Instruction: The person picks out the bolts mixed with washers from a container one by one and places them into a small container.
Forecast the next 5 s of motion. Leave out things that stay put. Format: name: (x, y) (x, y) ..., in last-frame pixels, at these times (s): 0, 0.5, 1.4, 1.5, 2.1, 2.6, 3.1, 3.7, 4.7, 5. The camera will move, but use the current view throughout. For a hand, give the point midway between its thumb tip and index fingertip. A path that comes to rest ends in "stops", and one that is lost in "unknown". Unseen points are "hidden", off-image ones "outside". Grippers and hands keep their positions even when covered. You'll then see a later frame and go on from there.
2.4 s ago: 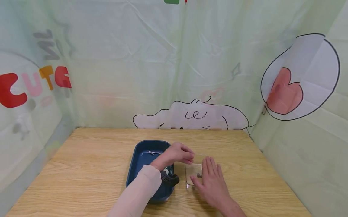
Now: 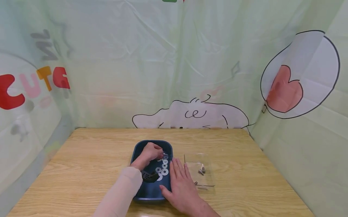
silver bolt: (164, 155) (166, 156) (168, 157) (168, 158) (168, 158) (168, 157) (169, 153) (176, 152) (190, 158) (194, 160)
left hand: (171, 150) (174, 152) (174, 154) (175, 154) (176, 156) (177, 154) (178, 149) (186, 149) (199, 153) (203, 155)

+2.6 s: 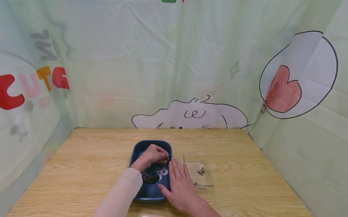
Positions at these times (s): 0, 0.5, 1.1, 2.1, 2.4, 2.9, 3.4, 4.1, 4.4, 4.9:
silver bolt: (167, 157) (169, 153) (176, 152) (189, 158) (193, 160) (200, 165) stops
left hand: (176, 154) (177, 149) (185, 149) (199, 153) (202, 155) (208, 160) (209, 164) (198, 154) (191, 150) (178, 147)
right hand: (172, 172) (178, 166) (195, 164) (209, 167) (209, 168) (209, 168) (209, 168) (207, 166) (200, 165) (187, 166)

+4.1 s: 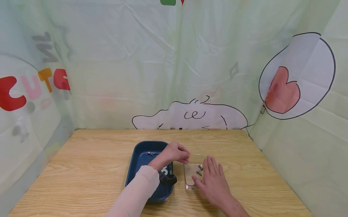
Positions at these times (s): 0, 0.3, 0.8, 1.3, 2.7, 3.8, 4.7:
silver bolt: (152, 154) hidden hidden hidden hidden (162, 157) (166, 157)
left hand: (198, 154) (190, 150) (178, 147) (165, 147) (159, 151) (168, 153) (174, 154)
right hand: (207, 166) (200, 166) (186, 166) (174, 170) unknown

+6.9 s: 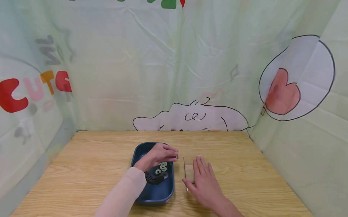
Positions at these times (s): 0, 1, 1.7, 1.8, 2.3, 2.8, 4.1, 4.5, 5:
silver bolt: (177, 157) (191, 162) (200, 169) (200, 168) (204, 179) stops
left hand: (186, 151) (200, 157) (209, 164) (209, 164) (208, 163) (199, 155) (171, 147) (163, 147) (160, 149)
right hand: (197, 168) (210, 169) (211, 170) (211, 169) (210, 169) (210, 169) (178, 172) (171, 178) unknown

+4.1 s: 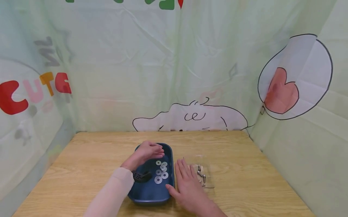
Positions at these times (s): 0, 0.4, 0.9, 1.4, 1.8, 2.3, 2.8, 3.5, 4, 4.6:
silver bolt: hidden hidden hidden hidden (159, 156) (166, 158) (168, 159) (169, 162) (167, 160) (168, 155)
left hand: (170, 147) (163, 147) (160, 149) (162, 151) (165, 152) (172, 153) (176, 155) (177, 157) (175, 155) (175, 151)
right hand: (178, 172) (171, 178) unknown

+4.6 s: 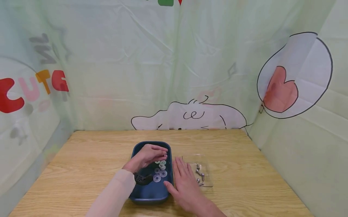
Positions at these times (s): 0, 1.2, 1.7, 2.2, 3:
silver bolt: (166, 154) (183, 156) (190, 160) (197, 166) (196, 176)
left hand: (174, 150) (193, 151) (200, 155) (206, 161) (201, 155)

